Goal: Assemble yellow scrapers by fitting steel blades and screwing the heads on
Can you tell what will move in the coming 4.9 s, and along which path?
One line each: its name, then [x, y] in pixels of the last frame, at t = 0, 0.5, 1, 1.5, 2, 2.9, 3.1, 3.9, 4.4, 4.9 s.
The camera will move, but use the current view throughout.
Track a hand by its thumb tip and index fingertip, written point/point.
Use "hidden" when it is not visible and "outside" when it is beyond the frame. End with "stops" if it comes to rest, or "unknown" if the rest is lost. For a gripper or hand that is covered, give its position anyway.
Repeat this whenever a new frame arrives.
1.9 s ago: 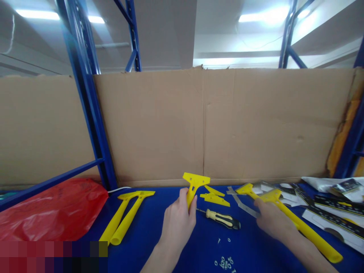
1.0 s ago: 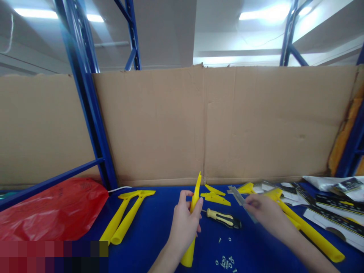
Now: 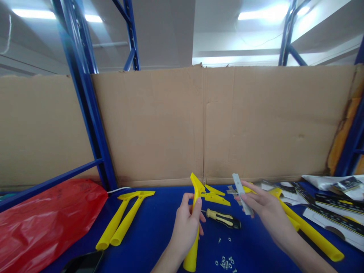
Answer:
yellow scraper handle: [195, 218] [195, 220] [196, 219] [197, 219] [197, 219] [201, 225] [200, 224] [202, 229] [207, 238] [213, 238]
steel scraper blade: [242, 194] [246, 190] [247, 192] [255, 196] [252, 200] [255, 204] [253, 202] [231, 198] [229, 206] [230, 205]
left hand: [202, 195]/[199, 200] [202, 197]/[200, 202] [202, 197]/[201, 202] [202, 197]/[200, 202] [203, 197]/[201, 203] [204, 198]/[203, 205] [204, 199]/[204, 205] [206, 196]/[208, 215] [216, 206]/[211, 205] [221, 211]/[215, 206]
right hand: [239, 192]/[237, 180] [242, 189]/[242, 186] [241, 191]/[245, 191] [247, 189]/[252, 196] [241, 189]/[245, 198] [247, 185]/[245, 197] [247, 185]/[244, 194] [239, 192]/[232, 192] [228, 200]/[232, 204] [230, 197]/[233, 206]

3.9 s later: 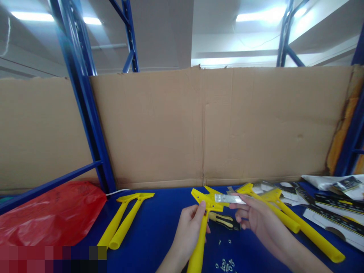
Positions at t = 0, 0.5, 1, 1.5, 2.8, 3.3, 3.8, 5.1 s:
yellow scraper handle: [202, 231] [206, 241] [213, 240] [213, 240] [219, 246] [223, 248] [227, 248] [231, 236]
steel scraper blade: [230, 199] [229, 207] [229, 206] [225, 209] [219, 216] [220, 217] [221, 215] [216, 194]
left hand: [206, 198]/[207, 217] [216, 208]/[211, 207] [221, 213]/[214, 207] [220, 212]/[213, 207] [215, 208]/[219, 217] [212, 203]/[212, 216] [214, 206]/[216, 216] [197, 196]/[200, 204]
right hand: [238, 194]/[231, 194] [228, 202]/[232, 205] [229, 199]/[233, 208] [225, 202]/[229, 213] [218, 209]/[221, 223] [217, 210]/[223, 223] [218, 209]/[227, 223] [216, 213]/[217, 219]

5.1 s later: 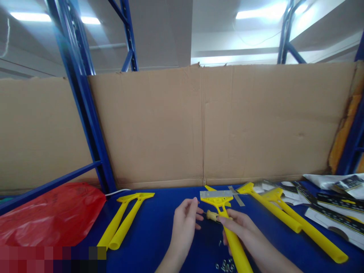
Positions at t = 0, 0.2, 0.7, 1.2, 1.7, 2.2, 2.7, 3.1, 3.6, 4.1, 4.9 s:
yellow scraper handle: [232, 237] [236, 233] [237, 233] [240, 232] [240, 230] [240, 229] [239, 233] [237, 231] [237, 232] [236, 231] [228, 233]
steel scraper blade: [216, 194] [221, 190] [222, 189] [224, 186] [225, 185] [225, 185] [222, 187] [222, 188] [222, 189] [222, 189] [216, 196]
yellow clamp plate: [217, 200] [217, 200] [217, 200] [217, 200] [216, 198] [215, 195] [180, 199] [184, 206] [184, 211] [181, 201] [200, 195]
left hand: [198, 196]/[200, 204] [202, 208]/[205, 206] [210, 214]/[213, 210] [207, 202]/[208, 203] [209, 201]/[206, 196] [205, 195]/[204, 198] [177, 188]/[175, 191] [177, 202]/[182, 202] [179, 212]/[181, 211] [170, 203]/[174, 208] [193, 195]/[191, 198]
right hand: [216, 213]/[217, 219] [220, 208]/[224, 216] [222, 207]/[224, 214] [224, 204]/[226, 210] [226, 204]/[227, 211] [226, 202]/[228, 211] [224, 206]/[225, 213] [223, 206]/[226, 217] [224, 206]/[224, 214] [223, 207]/[225, 217] [214, 219]/[217, 224]

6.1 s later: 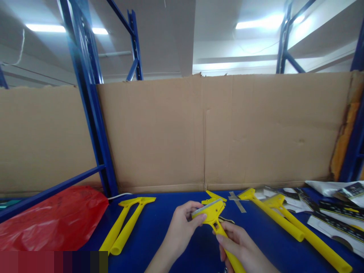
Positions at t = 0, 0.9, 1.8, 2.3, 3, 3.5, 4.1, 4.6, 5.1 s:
yellow scraper handle: [224, 240] [230, 244] [231, 245] [233, 246] [233, 246] [234, 245] [241, 240] [240, 240] [237, 243]
steel scraper blade: [206, 206] [215, 211] [215, 209] [216, 211] [216, 210] [218, 208] [227, 200] [226, 201] [222, 205]
yellow clamp plate: [209, 212] [219, 218] [219, 218] [220, 218] [220, 218] [221, 216] [229, 207] [227, 208] [225, 212]
small metal nut: hidden hidden hidden hidden hidden hidden hidden [211, 240] [209, 217]
left hand: [207, 214]/[205, 208] [214, 219]/[213, 214] [213, 219]/[214, 211] [216, 225]/[213, 213] [214, 221]/[212, 211] [211, 214]/[210, 208] outside/[217, 268] [210, 239]/[209, 241] [209, 215]/[209, 221]
right hand: [212, 231]/[215, 235] [216, 217]/[220, 237] [217, 219]/[220, 235] [216, 220]/[220, 235] [215, 219]/[219, 236] [217, 217]/[221, 234] [224, 208]/[228, 226] [224, 211]/[228, 228] [218, 215]/[223, 232]

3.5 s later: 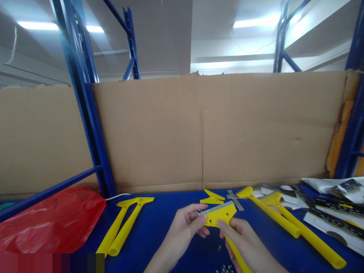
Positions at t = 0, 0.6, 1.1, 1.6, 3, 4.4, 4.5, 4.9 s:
yellow scraper handle: [232, 243] [239, 238] [238, 238] [235, 241] [240, 241] [206, 192] [209, 192] [217, 192]
steel scraper blade: [216, 207] [225, 198] [224, 200] [220, 203] [222, 211] [222, 217] hidden hidden
yellow clamp plate: [219, 215] [227, 206] [225, 207] [223, 211] [223, 214] [217, 214] [219, 215] [223, 217]
small metal nut: hidden hidden [209, 239] [207, 216] hidden hidden hidden hidden
small metal screw: [220, 248] [220, 248] [220, 248] [220, 248] [220, 248] [217, 228] [218, 227] hidden
left hand: [209, 213]/[208, 207] outside/[216, 266] [208, 238]/[208, 240] [207, 214]/[207, 220] [205, 226]/[216, 220] [217, 219]/[213, 221] [220, 223]/[216, 224] [224, 226]/[220, 229]
right hand: [216, 216]/[219, 233] [222, 207]/[226, 224] [222, 209]/[226, 226] [217, 213]/[221, 230] [222, 210]/[221, 237] [219, 226]/[218, 236] [220, 225]/[218, 233] [221, 226]/[218, 236]

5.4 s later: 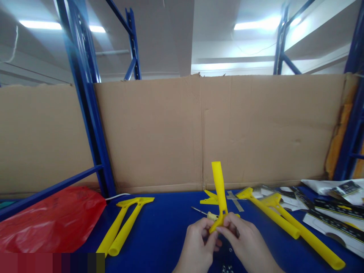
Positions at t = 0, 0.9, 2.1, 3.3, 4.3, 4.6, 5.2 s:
yellow scraper handle: [220, 193] [204, 188] [209, 192] [195, 190] [197, 190] stops
steel scraper blade: hidden [216, 216] [216, 221] [204, 212] [206, 213] stops
yellow clamp plate: [220, 222] [212, 211] [213, 216] [201, 206] [203, 207] stops
yellow and black screwdriver: [212, 217] [221, 222] [224, 224] [233, 217] [230, 216] stops
small metal screw: hidden [206, 217] [206, 220] [196, 214] stops
left hand: [225, 228]/[222, 230] [213, 215]/[207, 218] [211, 219]/[207, 220] [200, 211]/[198, 212] [203, 211]/[199, 212] [203, 212]/[199, 213] [204, 215]/[201, 214]
right hand: [220, 224]/[224, 234] [230, 218]/[229, 223] [230, 228]/[227, 226] [244, 208]/[243, 213] [240, 210]/[239, 211] stops

